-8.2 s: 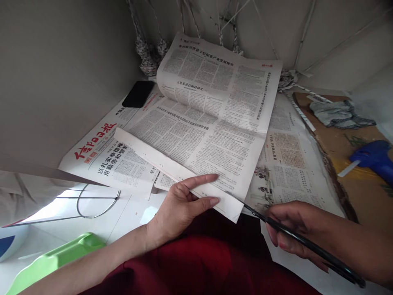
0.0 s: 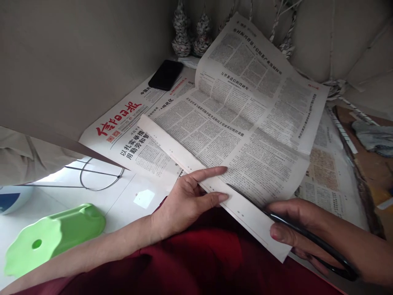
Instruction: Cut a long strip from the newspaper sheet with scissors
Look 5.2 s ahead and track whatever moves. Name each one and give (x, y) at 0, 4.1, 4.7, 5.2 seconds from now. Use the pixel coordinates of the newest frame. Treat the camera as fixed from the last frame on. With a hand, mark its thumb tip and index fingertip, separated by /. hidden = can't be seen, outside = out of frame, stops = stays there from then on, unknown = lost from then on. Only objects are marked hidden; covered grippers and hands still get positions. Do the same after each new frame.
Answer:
black scissors: (286, 223) hidden (256, 200) (252, 204)
long white paper strip: (215, 187) (216, 187) (224, 199) (227, 202)
left hand: (228, 194)/(223, 169) (220, 192)/(219, 163) (212, 181)/(209, 157) (212, 183)/(210, 158)

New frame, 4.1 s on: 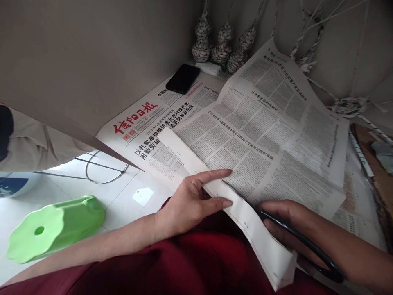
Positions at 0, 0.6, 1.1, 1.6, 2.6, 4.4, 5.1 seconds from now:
black scissors: hidden (271, 216) (268, 219) (269, 213) (258, 205) (249, 199) hidden
newspaper sheet: (267, 131) (271, 135) (269, 134) (271, 135) (270, 136) (272, 135) (273, 136)
long white paper strip: (230, 197) (238, 211) (241, 214) (241, 213) (238, 213) (237, 215) (237, 218)
left hand: (236, 203)/(233, 173) (227, 191)/(223, 165) (227, 193)/(224, 166) (220, 186)/(214, 159) (221, 189)/(215, 160) (213, 180)/(207, 154) (205, 172)/(202, 151)

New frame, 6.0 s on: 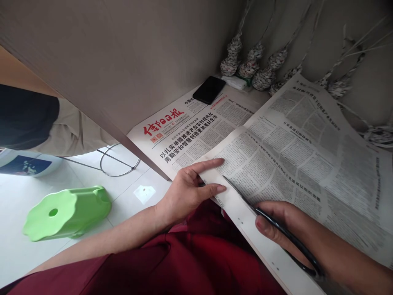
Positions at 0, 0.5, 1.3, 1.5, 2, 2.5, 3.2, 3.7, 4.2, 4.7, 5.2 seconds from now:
black scissors: (267, 218) (262, 211) (257, 206) (257, 208) (254, 206) (250, 202) (244, 196) (239, 188) (235, 186) (340, 212) outside
long white paper strip: (258, 238) (257, 236) (254, 233) (253, 234) (251, 232) (248, 229) (246, 227) (246, 223) (256, 229) (267, 247) (244, 227)
left hand: (230, 190)/(225, 163) (230, 189)/(225, 163) (223, 182)/(220, 160) (224, 182)/(219, 160) (223, 184)/(218, 157) (221, 183)/(217, 155) (220, 183)/(210, 150) (219, 183)/(205, 148) (220, 181)/(200, 147) (230, 184)/(213, 153) (230, 168)/(214, 141)
right hand: (244, 218)/(254, 235) (238, 214)/(255, 228) (232, 208)/(252, 223) (233, 211)/(252, 224) (230, 209)/(244, 221) (228, 210)/(242, 218) (221, 205)/(236, 213) (219, 195)/(234, 206) (218, 195)/(230, 205) (319, 211)/(314, 217) outside

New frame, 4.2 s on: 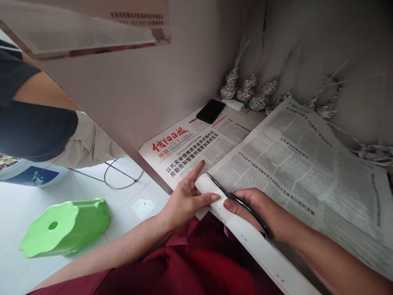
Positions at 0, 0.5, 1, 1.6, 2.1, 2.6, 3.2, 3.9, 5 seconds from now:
black scissors: (236, 200) (338, 228) outside outside outside outside (364, 184) (343, 183) (363, 201)
newspaper sheet: (298, 176) (298, 176) (298, 176) (298, 197) (329, 188) (351, 145) stops
long white paper strip: (258, 244) (271, 265) (248, 243) (263, 211) (288, 190) (299, 148) (292, 151) (280, 149) (295, 147)
left hand: (223, 194)/(204, 162) (232, 197)/(215, 168) (232, 183)/(216, 157) (260, 123)/(255, 121) (269, 107)/(266, 111) (268, 82)/(263, 84) (262, 111)/(257, 96) (284, 133)/(280, 135) (310, 126)/(307, 126)
right hand: (220, 208)/(233, 219) (317, 227)/(315, 234) outside outside/(392, 205) outside outside (355, 190)/(357, 183) (339, 190)/(343, 184) (341, 202)/(356, 199)

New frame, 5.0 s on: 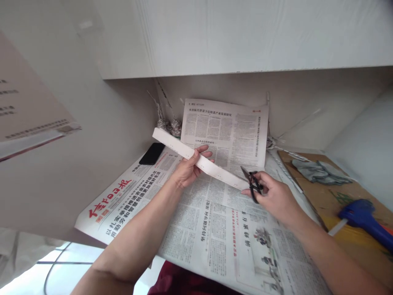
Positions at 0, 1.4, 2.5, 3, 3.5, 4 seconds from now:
black scissors: (252, 182) (245, 196) (246, 193) (243, 197) (246, 206) (246, 198)
long white paper strip: (203, 163) (214, 177) (219, 177) (230, 197) (229, 202) (231, 195)
left hand: (199, 149)/(204, 147) (192, 145)/(202, 150) (215, 159)/(214, 163) (208, 156)/(209, 158) (193, 147)/(195, 149) (209, 160)/(210, 161)
right hand: (242, 189)/(250, 182) (234, 198)/(239, 201) (234, 196)/(239, 196) (234, 205)/(244, 207) (237, 212)/(248, 214) (237, 203)/(243, 204)

